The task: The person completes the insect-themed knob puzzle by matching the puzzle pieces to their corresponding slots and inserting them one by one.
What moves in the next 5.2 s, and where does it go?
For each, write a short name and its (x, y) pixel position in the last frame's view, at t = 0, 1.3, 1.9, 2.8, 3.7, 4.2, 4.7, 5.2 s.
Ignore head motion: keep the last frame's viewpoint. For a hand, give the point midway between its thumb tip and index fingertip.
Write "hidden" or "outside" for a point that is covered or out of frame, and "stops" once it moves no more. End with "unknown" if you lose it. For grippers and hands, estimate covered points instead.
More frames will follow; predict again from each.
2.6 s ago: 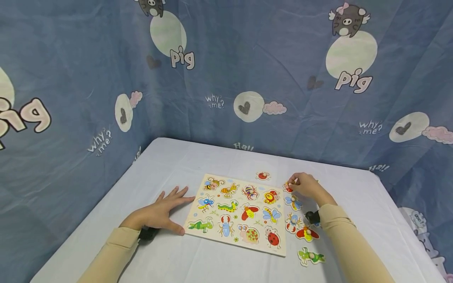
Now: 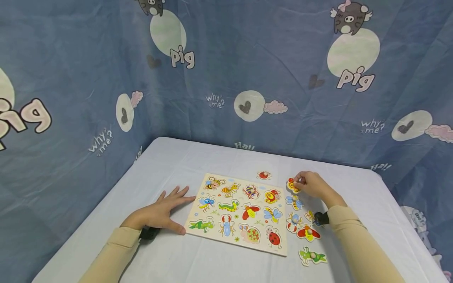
red and yellow bug puzzle piece: (294, 186) (284, 191) (274, 194) stops
right hand: (287, 184) (278, 190) (271, 192) (268, 195) (266, 196) (266, 196) (272, 194) (287, 196)

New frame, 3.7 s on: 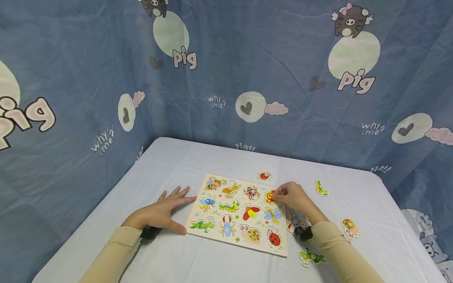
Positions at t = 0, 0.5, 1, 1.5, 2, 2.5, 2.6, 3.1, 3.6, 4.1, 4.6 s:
blue dragonfly puzzle piece: (311, 220) (311, 220) (311, 220) (311, 220) (311, 220) (311, 220) (311, 220) (313, 219) (315, 219) (322, 219) (323, 219)
right hand: (267, 197) (267, 197) (273, 194) (288, 197) (302, 210) (307, 217) (308, 216) (307, 219) (310, 218) (317, 218) (318, 219)

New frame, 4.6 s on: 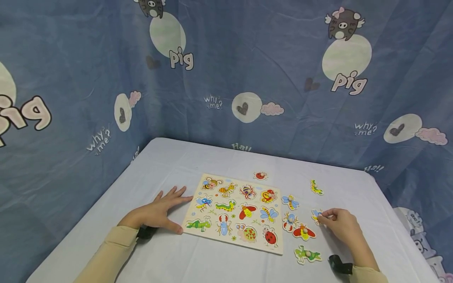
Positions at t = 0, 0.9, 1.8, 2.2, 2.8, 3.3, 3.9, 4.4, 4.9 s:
blue dragonfly puzzle piece: (318, 217) (316, 216) (290, 202) (279, 199) (264, 194) (253, 193) (241, 194) (231, 194) (222, 197)
right hand: (313, 217) (311, 217) (287, 203) (275, 199) (258, 195) (247, 194) (236, 195) (225, 195) (217, 197)

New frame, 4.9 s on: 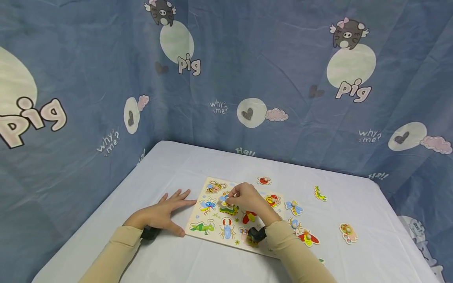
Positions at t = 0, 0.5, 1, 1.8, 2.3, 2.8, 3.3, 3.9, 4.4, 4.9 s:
blue dragonfly puzzle piece: (226, 200) (216, 204) (208, 205) stops
right hand: (221, 200) (212, 202) (205, 206) (201, 206) (201, 206) (208, 201) (227, 199) (251, 197) (284, 188) (304, 187)

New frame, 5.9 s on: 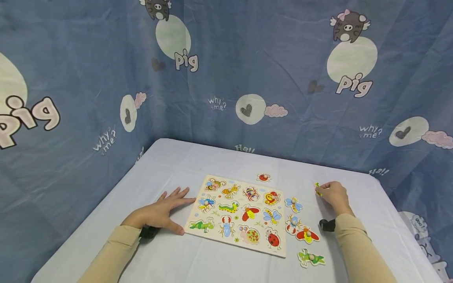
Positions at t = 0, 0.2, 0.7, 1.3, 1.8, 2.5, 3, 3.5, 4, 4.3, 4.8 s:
green caterpillar puzzle piece: (319, 189) (318, 189) (318, 189) (314, 188) (303, 188) (288, 188) (274, 189) (263, 191) (252, 196) (245, 199) (237, 203)
right hand: (312, 191) (312, 192) (312, 193) (309, 191) (298, 190) (283, 189) (270, 189) (259, 192) (248, 197) (243, 200) (235, 203)

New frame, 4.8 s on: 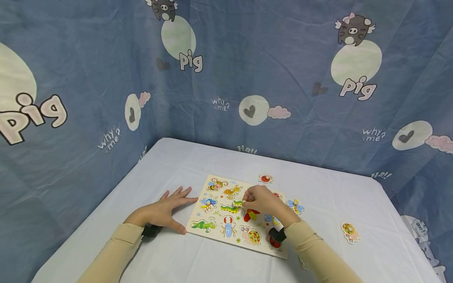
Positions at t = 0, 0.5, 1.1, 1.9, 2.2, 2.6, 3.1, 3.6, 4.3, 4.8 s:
green caterpillar puzzle piece: (239, 204) (233, 206) (228, 208) stops
right hand: (237, 203) (231, 206) (225, 208) (223, 208) (224, 208) (223, 208) (236, 202) (264, 208) (291, 227) (301, 227)

